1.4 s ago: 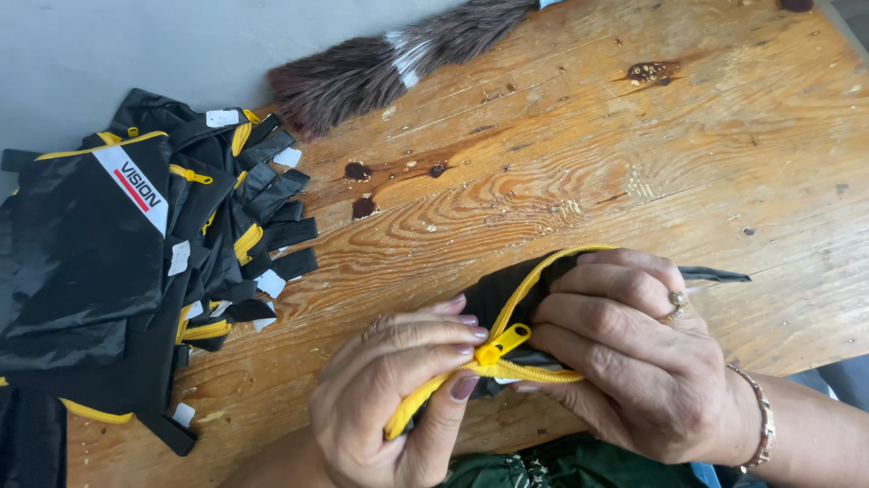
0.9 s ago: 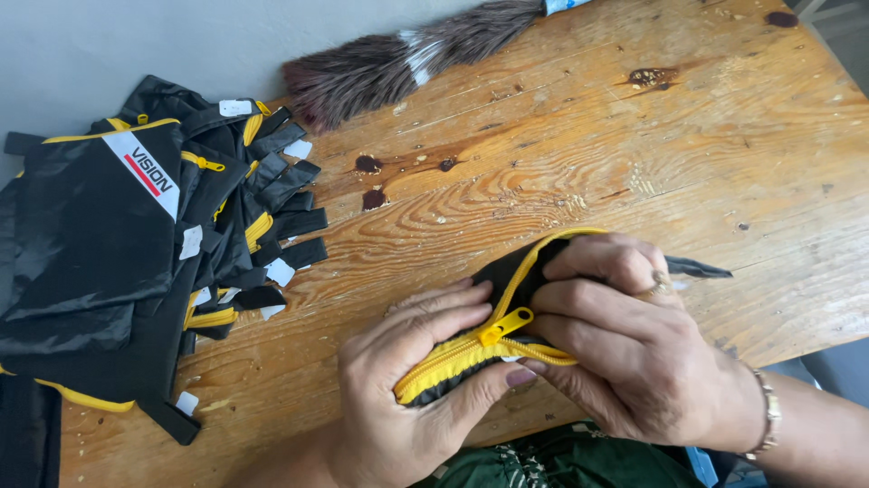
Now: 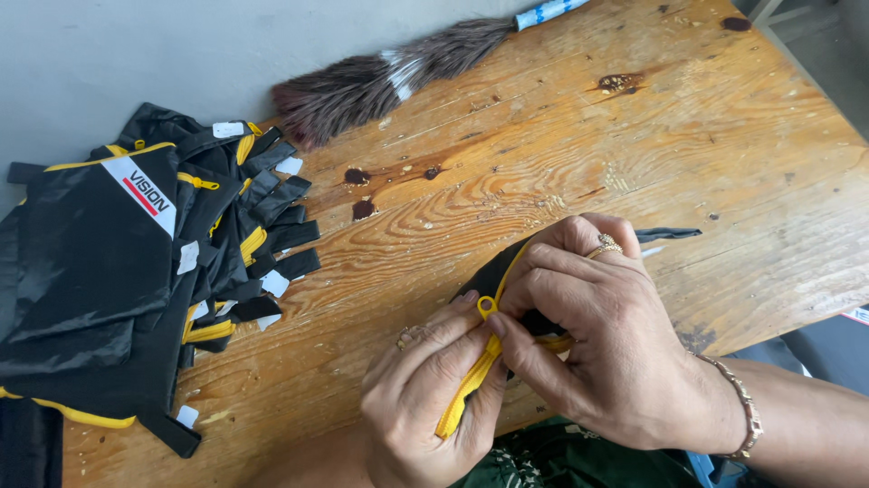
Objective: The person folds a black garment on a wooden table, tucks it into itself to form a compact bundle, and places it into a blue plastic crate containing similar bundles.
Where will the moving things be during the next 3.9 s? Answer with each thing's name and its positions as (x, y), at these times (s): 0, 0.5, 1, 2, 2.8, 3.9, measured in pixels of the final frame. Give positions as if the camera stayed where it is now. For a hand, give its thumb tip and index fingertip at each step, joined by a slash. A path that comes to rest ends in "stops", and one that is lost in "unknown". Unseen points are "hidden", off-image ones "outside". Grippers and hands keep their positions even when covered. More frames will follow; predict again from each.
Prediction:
black garment pouch with yellow zipper: (505, 325) (498, 293) (486, 293) (486, 304) (492, 295) (482, 325)
left hand: (505, 362)/(496, 332) (493, 353)/(487, 321) (460, 319)/(460, 308) (496, 304)/(486, 285) (495, 291)/(498, 262) (497, 280)/(514, 275)
right hand: (493, 324)/(512, 338) (502, 272)/(522, 299) (499, 216)/(516, 230) (493, 256)/(504, 267) (512, 193)/(531, 222) (525, 255)/(532, 273)

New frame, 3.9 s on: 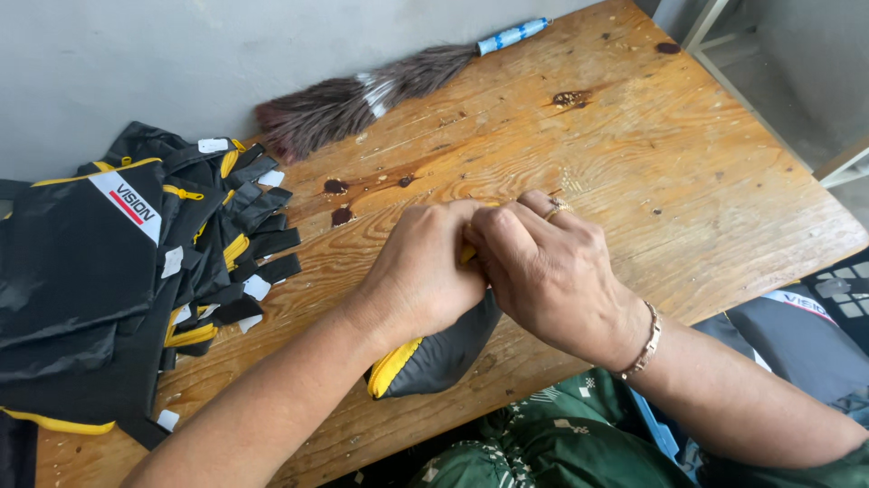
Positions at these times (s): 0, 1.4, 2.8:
black garment pouch with yellow zipper: (451, 305) (444, 299) (742, 413)
left hand: (465, 266)/(480, 262) (437, 289)/(415, 244) (799, 422)/(771, 345)
right hand: (484, 236)/(492, 253) (437, 309)/(446, 235) (750, 452)/(840, 444)

